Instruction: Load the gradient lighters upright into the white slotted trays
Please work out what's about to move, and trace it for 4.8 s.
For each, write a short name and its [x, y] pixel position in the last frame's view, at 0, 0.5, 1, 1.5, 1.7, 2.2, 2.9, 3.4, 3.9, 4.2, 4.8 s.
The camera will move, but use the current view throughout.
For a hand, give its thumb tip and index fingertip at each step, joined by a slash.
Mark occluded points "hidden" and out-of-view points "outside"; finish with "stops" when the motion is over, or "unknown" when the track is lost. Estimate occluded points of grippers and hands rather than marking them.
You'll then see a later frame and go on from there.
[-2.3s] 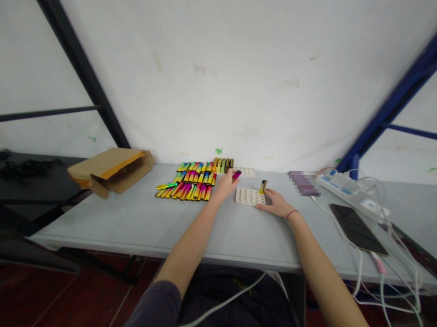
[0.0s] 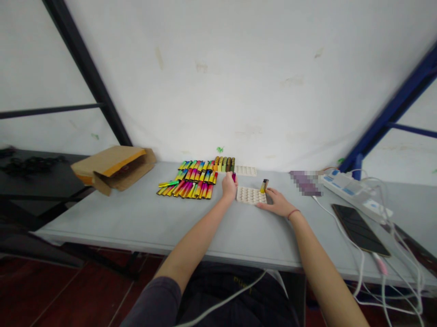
magenta-yellow gradient lighter: hidden hidden [232, 176] [235, 177] [235, 177] [235, 178] [251, 180] [252, 180] [256, 175] stops
right hand: [256, 205]/[260, 194] [256, 205]/[260, 193] [256, 205]/[260, 194] [257, 205]/[260, 193] [257, 205]/[260, 193] [257, 205]/[260, 194] [253, 181]/[251, 175] [256, 176]/[253, 176] [261, 177]/[258, 176] stops

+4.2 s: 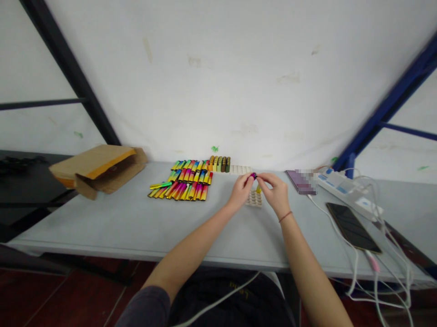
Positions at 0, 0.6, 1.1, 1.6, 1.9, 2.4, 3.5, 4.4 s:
magenta-yellow gradient lighter: [253, 176] [253, 176] [254, 177] [255, 177] [253, 184] [265, 185] [259, 187] [259, 187]
left hand: [254, 177]/[255, 175] [254, 178]/[257, 175] [255, 179]/[257, 175] [258, 177]/[257, 174] [256, 175]/[258, 174] [252, 183]/[254, 181] [249, 204]/[245, 186] [210, 176]/[205, 176]
right hand: [258, 178]/[255, 178] [258, 178]/[255, 177] [259, 179]/[255, 178] [255, 182]/[256, 175] [255, 184]/[255, 179] [261, 186]/[261, 187] [254, 202]/[260, 186] [254, 204]/[256, 191]

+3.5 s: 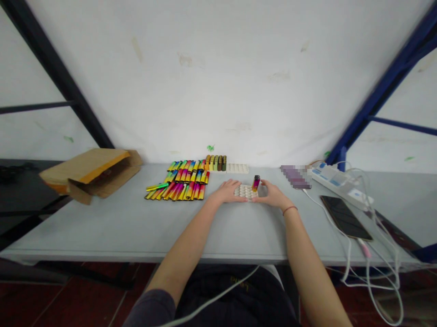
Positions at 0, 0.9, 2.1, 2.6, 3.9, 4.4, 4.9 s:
dark gold gradient lighter: hidden hidden [227, 182] [225, 185] [223, 180] [249, 188] [254, 189]
left hand: [247, 201]/[242, 184] [206, 176]/[202, 176] [227, 170]/[228, 179] [221, 172]/[228, 182] [220, 169]/[225, 176] [253, 189]/[255, 187] [253, 188]/[256, 183]

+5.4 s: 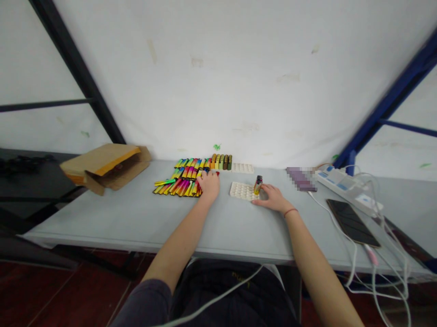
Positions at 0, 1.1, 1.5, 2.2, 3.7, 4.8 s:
red-yellow gradient lighter: [216, 174] [224, 178] [222, 179] [221, 179] [253, 189] [253, 189]
red-yellow gradient lighter: [207, 190] [207, 190] [207, 190] [207, 190] [207, 190] [223, 177]
left hand: [216, 177]/[216, 178] [222, 171]/[225, 181] [219, 171]/[223, 181] [218, 168]/[224, 173] [251, 188]/[254, 180] [230, 175]/[232, 176]

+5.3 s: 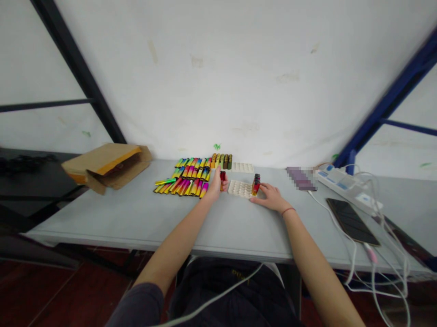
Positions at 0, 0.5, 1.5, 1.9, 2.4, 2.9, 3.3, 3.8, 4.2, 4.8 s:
red-yellow gradient lighter: [223, 179] [218, 177] [238, 182] [246, 184] [249, 190] stops
magenta-yellow gradient lighter: [203, 190] [203, 190] [203, 190] [203, 190] [203, 190] [203, 190] [205, 191] [224, 174] [224, 177] [218, 177]

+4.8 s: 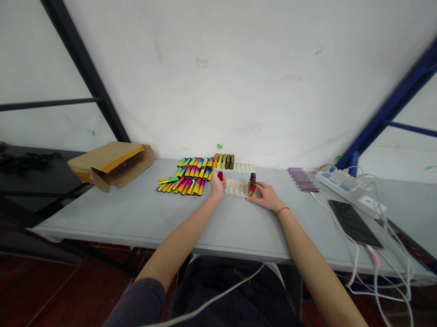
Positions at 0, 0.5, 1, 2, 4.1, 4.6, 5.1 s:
magenta-yellow gradient lighter: [221, 176] [217, 175] [221, 175] [246, 180] stops
green-yellow gradient lighter: [169, 180] [169, 180] [169, 180] [169, 180] [222, 173] [226, 173] [230, 173]
left hand: [216, 170]/[221, 177] [213, 166]/[218, 176] [218, 165]/[224, 173] [246, 178]/[247, 169] [218, 165]/[222, 173] unknown

